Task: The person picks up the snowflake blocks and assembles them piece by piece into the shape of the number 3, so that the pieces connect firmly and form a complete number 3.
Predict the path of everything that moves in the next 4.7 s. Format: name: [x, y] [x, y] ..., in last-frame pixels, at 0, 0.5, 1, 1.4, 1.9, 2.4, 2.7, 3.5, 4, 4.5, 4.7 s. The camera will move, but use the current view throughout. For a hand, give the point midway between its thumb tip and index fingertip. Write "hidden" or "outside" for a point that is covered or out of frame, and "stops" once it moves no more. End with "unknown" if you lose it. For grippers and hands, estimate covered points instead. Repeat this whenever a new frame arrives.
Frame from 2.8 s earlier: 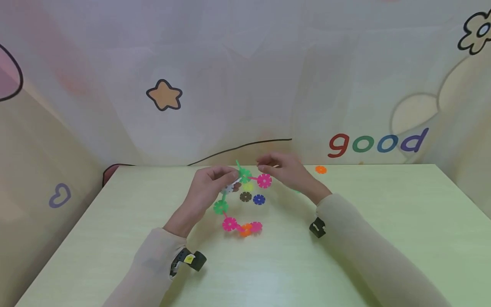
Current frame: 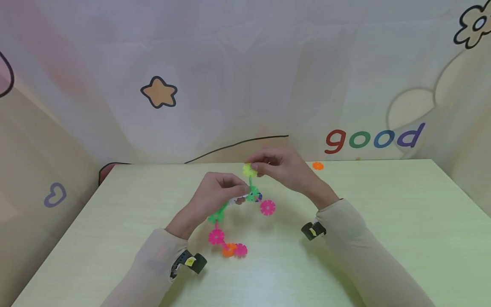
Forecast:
multicolored snowflake block chain: [232, 200] [233, 200] [234, 197] [244, 197] [244, 198] [243, 198] [241, 198] [240, 201] [240, 203] stops
blue snowflake block: [259, 197] [259, 197] [259, 197] [259, 197] [259, 197] [259, 197] [259, 197] [255, 197] [256, 164] [249, 160] [247, 161]
left hand: [251, 188] [250, 188] [249, 182] [247, 176] [242, 171] [240, 170] [240, 170] [241, 172] stops
right hand: [253, 165] [251, 168] [249, 163] [249, 163] [247, 165] [262, 170] [259, 189] [260, 190] [261, 166] [255, 157] [253, 158]

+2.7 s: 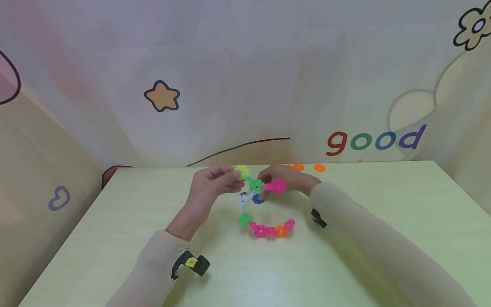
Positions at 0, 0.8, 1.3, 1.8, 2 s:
blue snowflake block: [258, 199] [257, 199] [258, 166] [251, 161] [250, 163]
right hand: [261, 191] [262, 192] [263, 168] [257, 159] [255, 160]

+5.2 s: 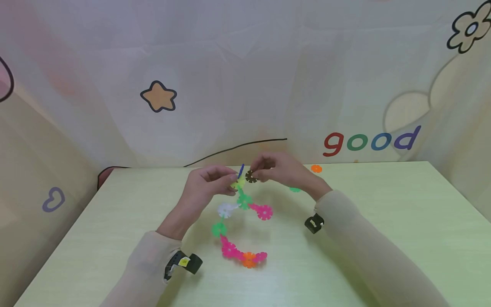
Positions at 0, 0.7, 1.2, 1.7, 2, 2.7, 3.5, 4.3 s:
multicolored snowflake block chain: [226, 211] [243, 217] [240, 220] [235, 220] [234, 221] [250, 224] [261, 221] [262, 222]
yellow snowflake block: [239, 183] [248, 188] [248, 190] [246, 190] [246, 192] [249, 192] stops
blue snowflake block: [241, 171] [247, 174] [250, 177] [248, 178] [249, 180] [249, 181] [246, 184] [246, 185]
brown snowflake block: [251, 177] [257, 160] [254, 163] [252, 167] [251, 170] [247, 170] [242, 174] [242, 175]
left hand: [239, 175] [247, 180] [248, 182] [247, 182] [248, 183] [247, 178] [242, 174] [242, 175]
right hand: [255, 173] [263, 158] [259, 161] [256, 165] [254, 168] [250, 167] [251, 165] [293, 183]

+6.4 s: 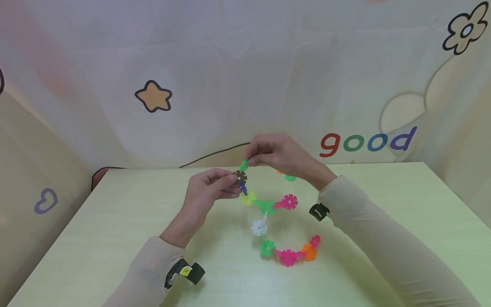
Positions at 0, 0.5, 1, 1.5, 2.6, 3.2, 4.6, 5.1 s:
multicolored snowflake block chain: [259, 228] [255, 230] [254, 230] [255, 231] [268, 228] stops
yellow snowflake block: [248, 198] [246, 200] [245, 200] [246, 201] [252, 201] [254, 204] stops
blue snowflake block: [243, 188] [242, 188] [240, 189] [242, 189] [247, 194] stops
brown snowflake block: [240, 178] [239, 179] [238, 179] [240, 179] [242, 184] [243, 185] stops
green snowflake block: [244, 165] [242, 167] [241, 170] [241, 170] [241, 174] [242, 175] [246, 177] [246, 176]
green snowflake block: [291, 177] [291, 177] [291, 177] [291, 177] [291, 177] [291, 178] [270, 155] [256, 157]
right hand: [249, 163] [249, 165] [248, 168] [247, 168] [280, 165] [289, 176] [274, 153] [262, 154]

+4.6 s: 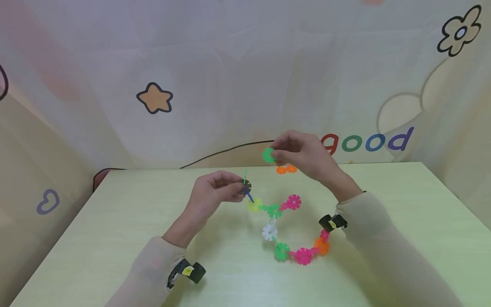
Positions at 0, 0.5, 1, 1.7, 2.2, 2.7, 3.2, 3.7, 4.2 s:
multicolored snowflake block chain: [269, 232] [269, 231] [268, 232] [267, 233] [268, 231] [281, 230] [282, 230] [281, 233] [279, 238]
yellow snowflake block: [255, 205] [255, 204] [254, 204] [253, 205] [254, 203] [261, 209] [261, 210] [259, 211] [258, 215]
blue snowflake block: [249, 195] [250, 195] [249, 195] [248, 196] [248, 195] [254, 203] [253, 204] stops
brown snowflake block: [245, 187] [245, 186] [245, 186] [244, 186] [245, 185] [245, 196] [244, 197] stops
green snowflake block: [245, 177] [246, 176] [246, 175] [245, 177] [245, 176] [243, 186] [243, 189] stops
green snowflake block: [269, 155] [256, 157] [251, 161] [249, 166] [246, 164] [241, 175] stops
right hand: [273, 153] [262, 154] [256, 158] [253, 163] [250, 162] [244, 172] [271, 148] [284, 161] [279, 171]

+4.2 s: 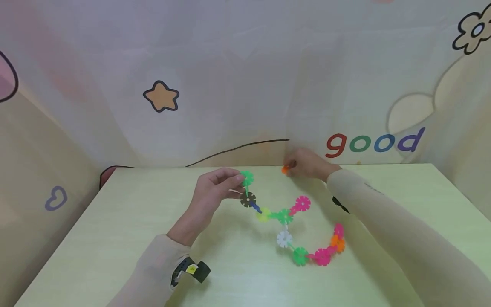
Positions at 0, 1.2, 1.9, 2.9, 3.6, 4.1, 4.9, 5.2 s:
multicolored snowflake block chain: [285, 239] [284, 240] [283, 243] [278, 252] [277, 251] [285, 246] [290, 235] [290, 235]
orange snowflake block: [286, 170] [266, 158] [256, 167] [254, 173] [254, 174] [251, 174] stops
right hand: [285, 171] [272, 158] [263, 169] [260, 176] [260, 176] [256, 175] [304, 160] [312, 167]

